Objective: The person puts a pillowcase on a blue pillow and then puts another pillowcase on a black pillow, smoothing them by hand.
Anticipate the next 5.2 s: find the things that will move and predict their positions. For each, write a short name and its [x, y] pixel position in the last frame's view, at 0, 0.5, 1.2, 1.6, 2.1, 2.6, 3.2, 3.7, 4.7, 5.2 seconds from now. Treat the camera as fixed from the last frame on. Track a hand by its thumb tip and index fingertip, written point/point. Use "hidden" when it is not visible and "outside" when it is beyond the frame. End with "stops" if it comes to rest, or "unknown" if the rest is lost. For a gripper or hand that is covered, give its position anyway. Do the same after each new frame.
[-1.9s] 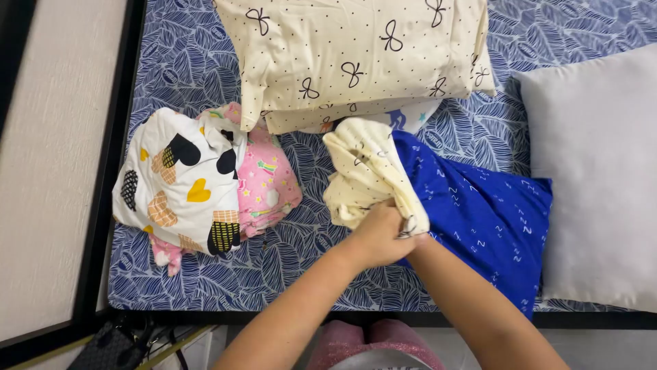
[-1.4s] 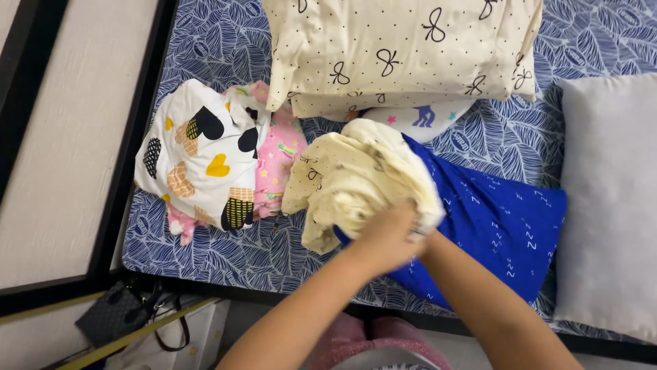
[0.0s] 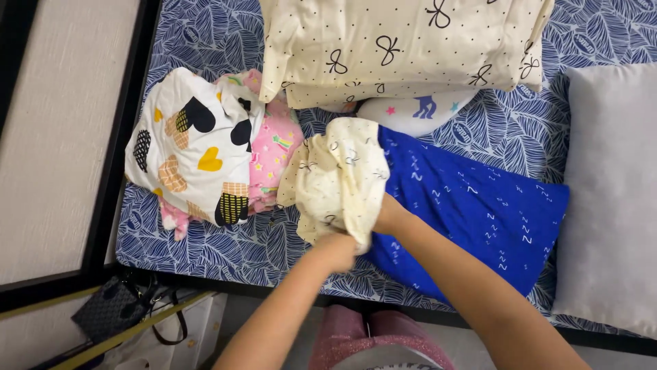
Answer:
blue pillow with zzz print: [457, 211] [440, 213] [449, 225] [452, 226] [460, 216] hidden hidden hidden hidden hidden
cream pillowcase with bows and dots: [339, 180] [326, 185] [312, 191] [319, 185] [356, 175] [360, 169] [365, 166] [361, 208] [307, 163] [324, 188]
left hand: [350, 256]/[356, 247] [325, 175]/[303, 161] [340, 173]/[323, 164] [371, 173]/[366, 166] [424, 206]/[441, 192] [436, 183]/[446, 154] [454, 206]/[447, 184] [386, 136]/[382, 128] [345, 183]/[340, 174] [407, 202]/[410, 200]
right hand: [345, 209]/[335, 195] [386, 157]/[386, 145] [367, 189]/[378, 175] [349, 204]/[345, 184] [378, 167]/[376, 149] unknown

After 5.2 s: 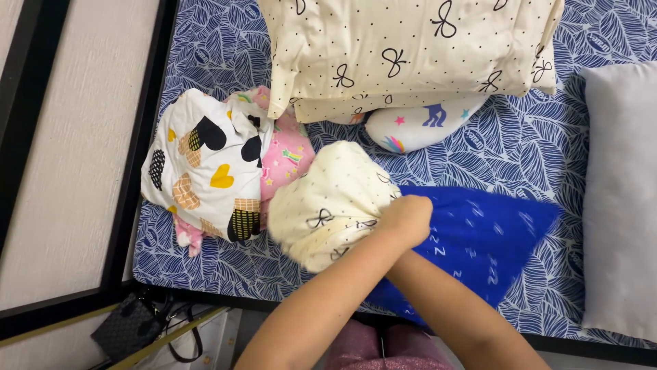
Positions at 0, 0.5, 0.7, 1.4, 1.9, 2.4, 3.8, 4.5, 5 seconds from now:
blue pillow with zzz print: hidden hidden hidden [450, 220] [451, 207] [454, 221] [403, 266] [398, 279] [406, 274]
cream pillowcase with bows and dots: [331, 206] [374, 162] [378, 153] [386, 151] [366, 133] [369, 149] [304, 215] [305, 220] [323, 195]
left hand: [416, 218]/[419, 214] [363, 219]/[349, 184] [336, 190]/[329, 181] [374, 216]/[364, 200] [374, 181]/[374, 164] [412, 224]/[401, 209] [363, 205]/[326, 183] [363, 189]/[353, 177] [418, 214]/[409, 208]

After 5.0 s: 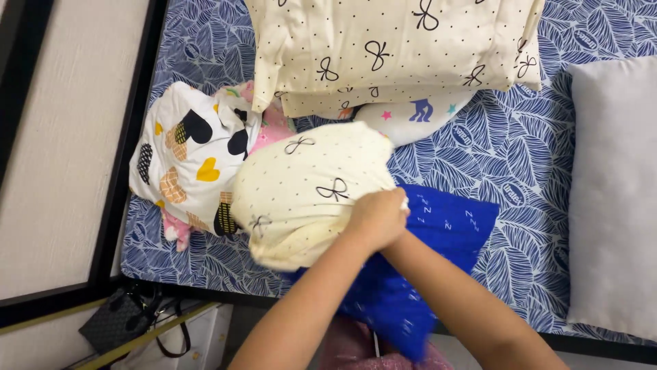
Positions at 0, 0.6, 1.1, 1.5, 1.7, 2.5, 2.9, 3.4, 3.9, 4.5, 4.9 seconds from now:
blue pillow with zzz print: [395, 272] [406, 275] [517, 259] [440, 282] [434, 270] [439, 252] [450, 255] [457, 256] [456, 262] [439, 230] [424, 268]
cream pillowcase with bows and dots: [311, 192] [359, 169] [410, 193] [425, 170] [422, 172] [436, 154] [438, 148] [452, 162] [468, 153] [519, 152] [396, 147]
left hand: [406, 212]/[397, 205] [414, 223]/[397, 189] [515, 319]/[537, 305] [411, 249]/[421, 232] [359, 213]/[363, 205] [374, 193]/[375, 192] [395, 180]/[407, 189] [431, 234]/[438, 215] [440, 204]/[446, 186] [538, 330]/[482, 317] [405, 209]/[406, 186]
right hand: [347, 217]/[342, 204] [374, 192]/[368, 182] [427, 176]/[421, 166] [428, 178]/[423, 170] [430, 178]/[425, 171] [434, 184]/[432, 178] [415, 174]/[413, 167] [439, 172]/[438, 163] [461, 170]/[463, 159] [525, 146]/[533, 130] [394, 217]/[391, 195]

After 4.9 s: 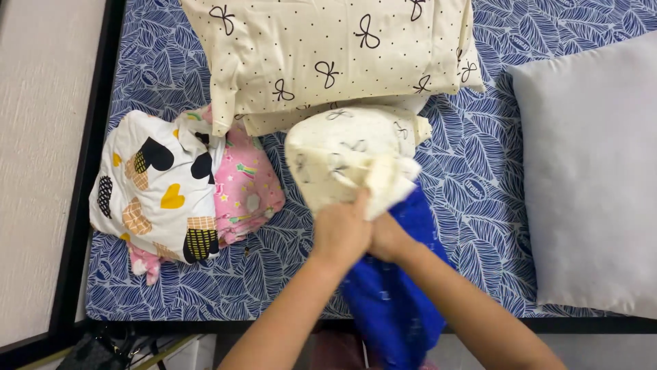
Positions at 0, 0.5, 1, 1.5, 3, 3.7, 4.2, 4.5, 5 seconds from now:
blue pillow with zzz print: [390, 272] [355, 259] [337, 267] [302, 280] [328, 253] [311, 262] [315, 259] [348, 225] [329, 227]
cream pillowcase with bows and dots: [351, 159] [335, 164] [330, 162] [323, 172] [255, 192] [217, 185] [230, 159] [239, 165] [218, 173]
left hand: [363, 218]/[362, 195] [339, 230]/[341, 222] [306, 203]/[299, 197] [366, 237]/[366, 226] [232, 195]/[203, 153] [192, 221]/[156, 223] [246, 208]/[251, 206] [308, 244]/[308, 240] [276, 235]/[271, 213]
right hand: [357, 226]/[353, 206] [370, 222]/[387, 204] [347, 221]/[350, 223] [356, 220]/[351, 211] [242, 257]/[241, 243] [292, 204]/[290, 218] [293, 251]/[287, 206] [265, 223]/[260, 191] [261, 223]/[266, 205]

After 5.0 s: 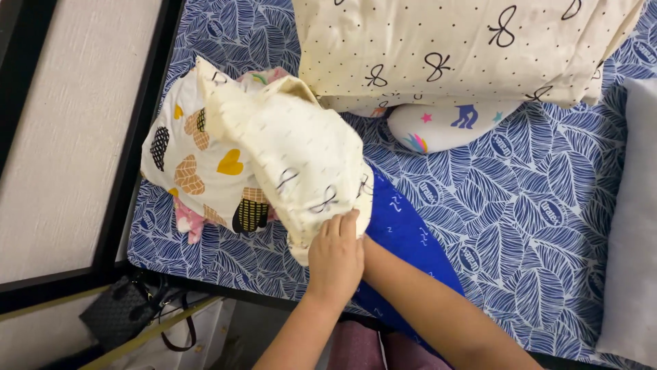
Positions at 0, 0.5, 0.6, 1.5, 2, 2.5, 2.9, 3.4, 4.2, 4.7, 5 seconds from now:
blue pillow with zzz print: [395, 231] [375, 245] [385, 259] [484, 225] [474, 232] [462, 247] [536, 220] [548, 233] [480, 234] [507, 240] [496, 234]
cream pillowcase with bows and dots: [303, 159] [288, 163] [294, 171] [355, 197] [362, 196] [351, 201] [382, 207] [413, 192] [393, 181] [389, 216] [404, 194]
left hand: [358, 239]/[357, 214] [328, 218]/[327, 208] [354, 221]/[353, 214] [421, 211]/[413, 211] [435, 202]/[426, 204] [423, 175]/[417, 175] [545, 264]/[541, 263] [459, 268]/[463, 249] [417, 221]/[422, 213] [492, 258]/[491, 249] [523, 311]/[524, 300]
right hand: [323, 213]/[330, 195] [384, 196]/[396, 180] [390, 207]/[395, 197] [437, 251]/[435, 244] [445, 171]/[447, 159] [419, 216]/[404, 214] [401, 241]/[390, 229] [449, 210]/[444, 193] [474, 243]/[497, 223] [428, 236]/[425, 224] [402, 211]/[400, 200]

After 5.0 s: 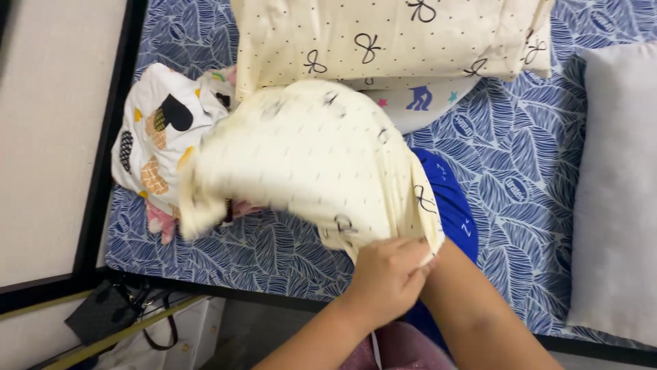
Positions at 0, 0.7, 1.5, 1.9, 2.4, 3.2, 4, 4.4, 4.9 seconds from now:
blue pillow with zzz print: [443, 200] [370, 240] [373, 291] [390, 268] [377, 276] [441, 231] [399, 291] [402, 297] [431, 279]
cream pillowcase with bows and dots: [318, 159] [317, 142] [290, 192] [298, 178] [275, 184] [317, 177] [385, 174] [382, 171] [380, 167]
left hand: [430, 264]/[431, 253] [327, 257]/[329, 246] [317, 295]/[318, 285] [366, 258]/[354, 239] [362, 205]/[359, 198] [453, 288]/[445, 280] [327, 255]/[332, 244] [335, 259]/[336, 248] [337, 279]/[339, 266]
right hand: [354, 185]/[352, 174] [344, 150]/[346, 139] [337, 251]/[331, 240] [416, 195]/[420, 185] [377, 242]/[377, 241] [366, 242]/[362, 223] [436, 240]/[437, 219] [429, 282]/[431, 271] [362, 298]/[373, 260]

